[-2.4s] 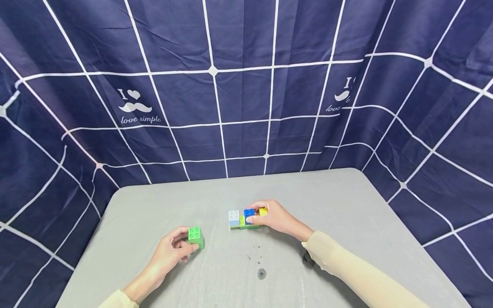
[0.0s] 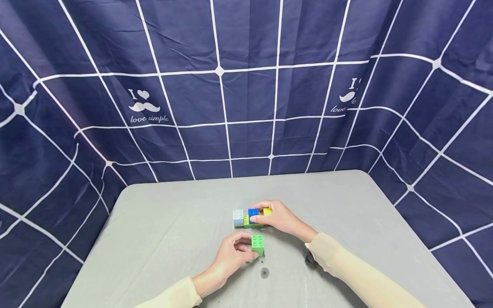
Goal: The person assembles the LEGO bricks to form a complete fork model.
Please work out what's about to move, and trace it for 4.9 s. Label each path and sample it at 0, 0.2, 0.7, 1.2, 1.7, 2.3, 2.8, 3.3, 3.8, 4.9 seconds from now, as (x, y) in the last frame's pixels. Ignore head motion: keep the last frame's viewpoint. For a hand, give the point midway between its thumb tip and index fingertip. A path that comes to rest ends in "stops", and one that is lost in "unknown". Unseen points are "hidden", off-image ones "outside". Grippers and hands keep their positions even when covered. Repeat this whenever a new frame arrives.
LEGO fork head with white, blue and yellow prongs: (253, 217) (253, 217) (253, 218) (253, 217) (254, 218) (253, 218) (254, 218) (254, 215) (256, 215) (258, 229)
left hand: (264, 250) (264, 250) (263, 250) (250, 245) (239, 226) (248, 224) (253, 226) (254, 222) (254, 221) (256, 238)
right hand: (258, 216) (258, 216) (258, 216) (258, 214) (267, 218) (267, 223) (268, 225) (269, 221) (271, 223) (274, 236)

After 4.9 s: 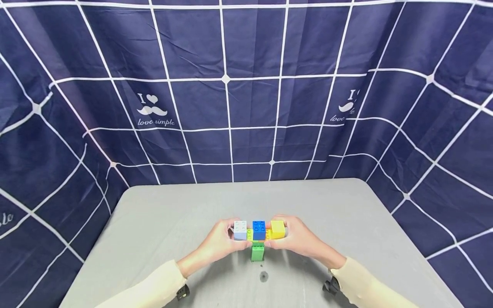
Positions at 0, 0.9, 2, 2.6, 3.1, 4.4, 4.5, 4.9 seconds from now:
left hand: (256, 241) (257, 243) (257, 246) (256, 243) (244, 238) stops
right hand: (274, 240) (274, 243) (273, 244) (272, 242) (282, 235) (286, 237) (286, 236) (285, 233)

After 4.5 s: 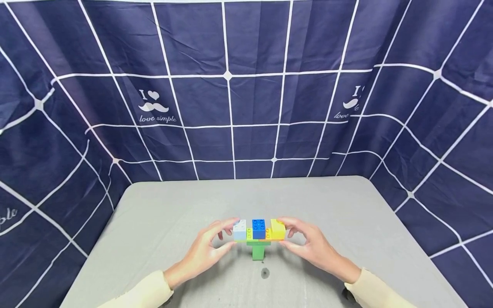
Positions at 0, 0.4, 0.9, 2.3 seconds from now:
right hand: (288, 234) (287, 230) (283, 229) (276, 232)

